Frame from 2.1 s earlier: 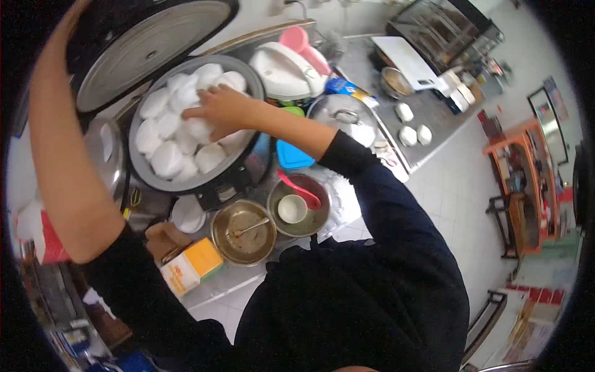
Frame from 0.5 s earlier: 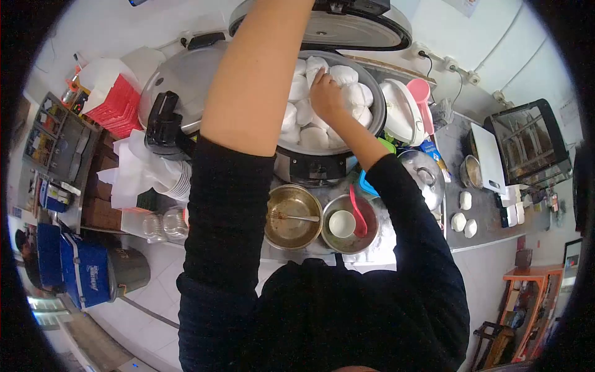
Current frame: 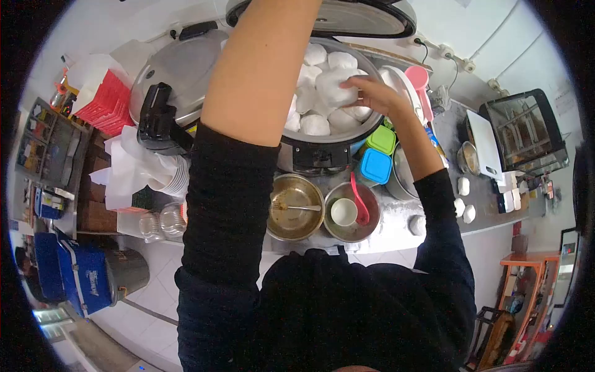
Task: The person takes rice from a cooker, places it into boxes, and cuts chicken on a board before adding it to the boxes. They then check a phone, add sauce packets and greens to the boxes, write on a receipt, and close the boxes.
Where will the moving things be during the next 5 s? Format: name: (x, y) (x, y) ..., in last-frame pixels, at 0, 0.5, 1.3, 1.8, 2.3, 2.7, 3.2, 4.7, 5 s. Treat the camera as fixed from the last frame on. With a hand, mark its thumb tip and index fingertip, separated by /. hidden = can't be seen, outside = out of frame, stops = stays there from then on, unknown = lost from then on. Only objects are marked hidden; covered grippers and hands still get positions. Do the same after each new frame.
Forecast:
paper-wrapped rice ball: (417, 225) (417, 225) (417, 225) (420, 222) (491, 198) (517, 205) (496, 202) hidden (507, 207)
paper-wrapped rice ball: (470, 214) (470, 214) (470, 214) (471, 215) (490, 211) (522, 220) (519, 198) hidden hidden
paper-wrapped rice ball: (459, 207) (459, 207) (459, 207) (459, 207) (459, 207) (459, 207) (459, 207) (505, 193) (520, 181)
paper-wrapped rice ball: (463, 186) (463, 186) (463, 186) (463, 186) (463, 186) (463, 186) (463, 186) (505, 198) (531, 191)

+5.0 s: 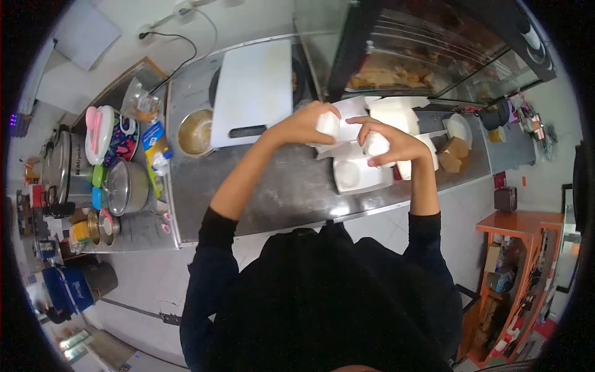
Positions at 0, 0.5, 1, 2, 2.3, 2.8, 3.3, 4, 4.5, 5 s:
paper-wrapped rice ball: (327, 126) (334, 138) (329, 158) (324, 147) stops
paper-wrapped rice ball: (376, 144) (388, 180) (411, 116) (429, 122) (433, 139) (392, 133) (387, 129) stops
orange-lidded takeout box: (363, 173) (360, 179) (374, 186) stops
white and navy takeout box: (346, 126) (346, 126) (336, 146) (334, 153) (334, 152) (334, 152) (335, 142) (334, 140) (328, 142) (334, 140)
cream and red takeout box: (394, 113) (394, 113) (394, 113) (398, 124) (405, 125) (405, 120) (400, 124) stops
left hand: (328, 142)/(335, 116) (332, 149)/(339, 134) (322, 167)/(333, 161) (372, 151)/(367, 145) (393, 132)/(399, 123) (393, 106)/(394, 99) (376, 148)/(357, 143) (361, 147)/(359, 153) (359, 148)/(353, 153) (294, 153)/(301, 160)
right hand: (370, 169)/(364, 151) (394, 191)/(382, 171) (419, 131)/(405, 118) (433, 132)/(418, 124) (440, 147)/(425, 142) (400, 138)/(391, 126) (397, 160)/(396, 158) (372, 154)/(368, 156) (371, 143)/(369, 144) (303, 122)/(305, 121)

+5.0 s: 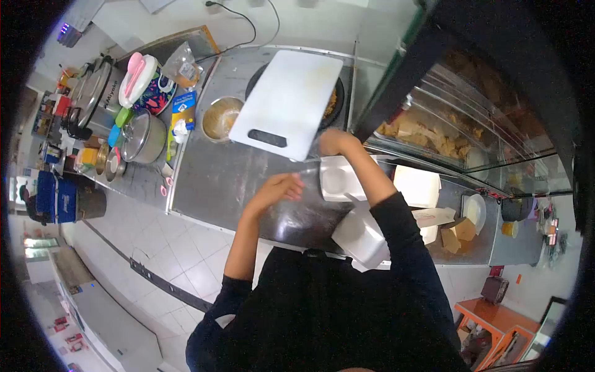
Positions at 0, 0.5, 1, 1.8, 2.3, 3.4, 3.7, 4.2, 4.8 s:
white cutting board: (288, 102) (288, 102) (288, 102) (288, 102) (283, 97) (250, 214) (264, 204) stops
left hand: (298, 178)/(303, 186) (275, 156)/(280, 151) (281, 189)/(286, 177) (291, 252)/(288, 243) (248, 122)/(263, 119) (187, 221)/(198, 227) (198, 209)/(200, 207) (207, 220)/(199, 218) (211, 205)/(202, 199)
right hand: (323, 149)/(326, 148) (305, 178)/(307, 168) (295, 173)/(291, 159) (355, 177)/(343, 141) (405, 121)/(412, 128) (440, 44)/(446, 32) (440, 43)/(446, 33) (477, 51)/(472, 39) (255, 207)/(257, 193)

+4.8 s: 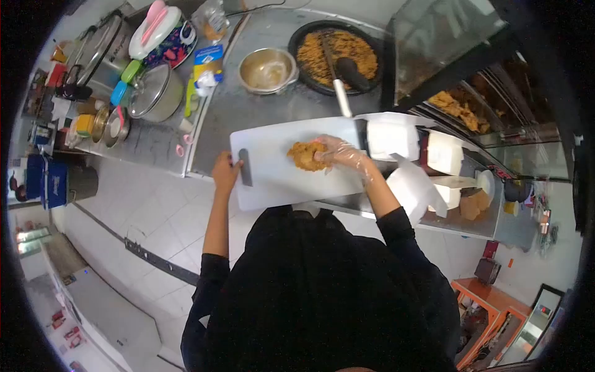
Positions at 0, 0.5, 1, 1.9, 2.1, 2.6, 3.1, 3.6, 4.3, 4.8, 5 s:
white cutting board: (297, 162) (291, 163) (294, 162) (278, 155) stops
white-handled knife: (335, 76) (335, 76) (335, 76) (307, 181) (307, 182) (325, 181) (328, 180) (326, 179) (349, 167) stops
fried chicken cutlet: (308, 155) (300, 144) (306, 160) (306, 160) (306, 160) (306, 160) (306, 160) (306, 160) (306, 160) (300, 156) (295, 152)
left hand: (242, 164)/(231, 157) (243, 163)/(230, 155) (242, 163)/(230, 154) (310, 135)/(315, 117) (316, 143)/(322, 128) (331, 138)/(337, 120) (342, 135)/(348, 117) (344, 137)/(349, 122) (323, 121)/(322, 101) (211, 164)/(205, 156) (213, 168)/(207, 161)
right hand: (316, 159)/(312, 146) (314, 158)/(311, 129) (314, 140)/(313, 132) (309, 194)/(315, 197) (308, 194)/(316, 198) (322, 189)/(330, 194) (325, 186)/(331, 193) (322, 186)/(328, 191) (342, 178)/(350, 185) (315, 160)/(322, 152) (317, 163)/(320, 154)

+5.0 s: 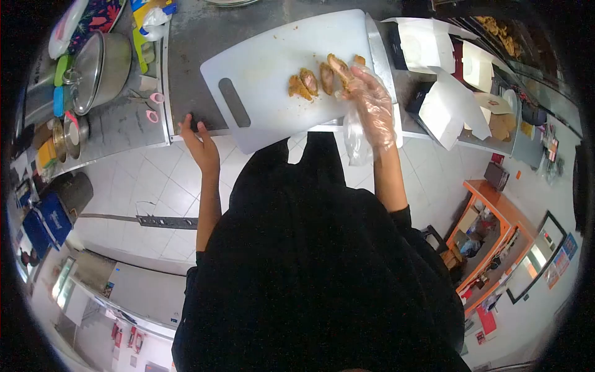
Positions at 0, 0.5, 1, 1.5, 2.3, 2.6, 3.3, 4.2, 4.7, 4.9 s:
fried chicken cutlet: (325, 77) (335, 80) (327, 81) (324, 77) (348, 70) (357, 71) (391, 81) (325, 73) (340, 73) (348, 78)
left hand: (201, 123)/(190, 115) (212, 112)/(200, 102) (208, 120)/(197, 111) (203, 123)/(190, 113) (198, 119)/(186, 109) (202, 117)/(189, 108) (208, 113)/(194, 103) (203, 116)/(188, 107) (204, 111)/(191, 101) (206, 110)/(192, 99)
right hand: (352, 86)/(352, 72) (371, 91)/(368, 75) (332, 85)/(342, 79) (322, 73)/(337, 65) (364, 55)/(347, 50) (389, 64)/(356, 40) (440, 77)/(391, 55) (339, 69)/(339, 55) (356, 93)/(376, 58) (371, 105)/(389, 74)

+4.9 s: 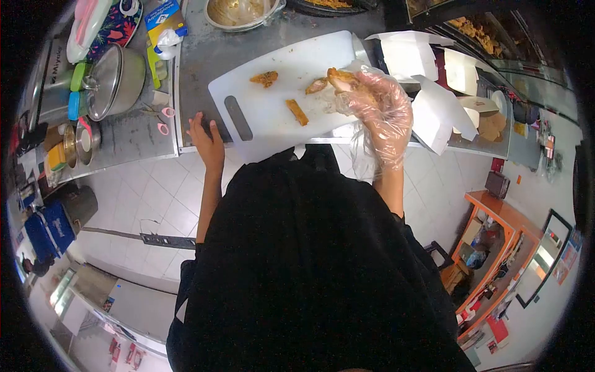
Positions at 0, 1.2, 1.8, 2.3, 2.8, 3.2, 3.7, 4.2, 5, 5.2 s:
white-handled knife: (363, 54) (368, 84) (361, 107) (342, 116) (367, 93) (370, 95) (356, 88) (315, 129) (302, 144) (298, 128)
fried chicken cutlet: (330, 86) (318, 93) stops
left hand: (213, 123)/(201, 113) (207, 126)/(195, 116) (251, 83)/(243, 65) (302, 80)/(322, 64) (306, 64)/(326, 41) (318, 73)/(343, 57) (281, 39)/(296, 10) (231, 111)/(239, 82) (266, 111)/(294, 99) (262, 91)/(289, 79)
right hand: (347, 102)/(360, 76) (362, 102)/(367, 92) (360, 135)/(367, 125) (353, 134)/(356, 132) (365, 114)/(373, 116) (377, 114)/(386, 115) (367, 110)/(374, 110) (333, 155)/(344, 152) (307, 171)/(315, 171) (301, 149)/(305, 152)

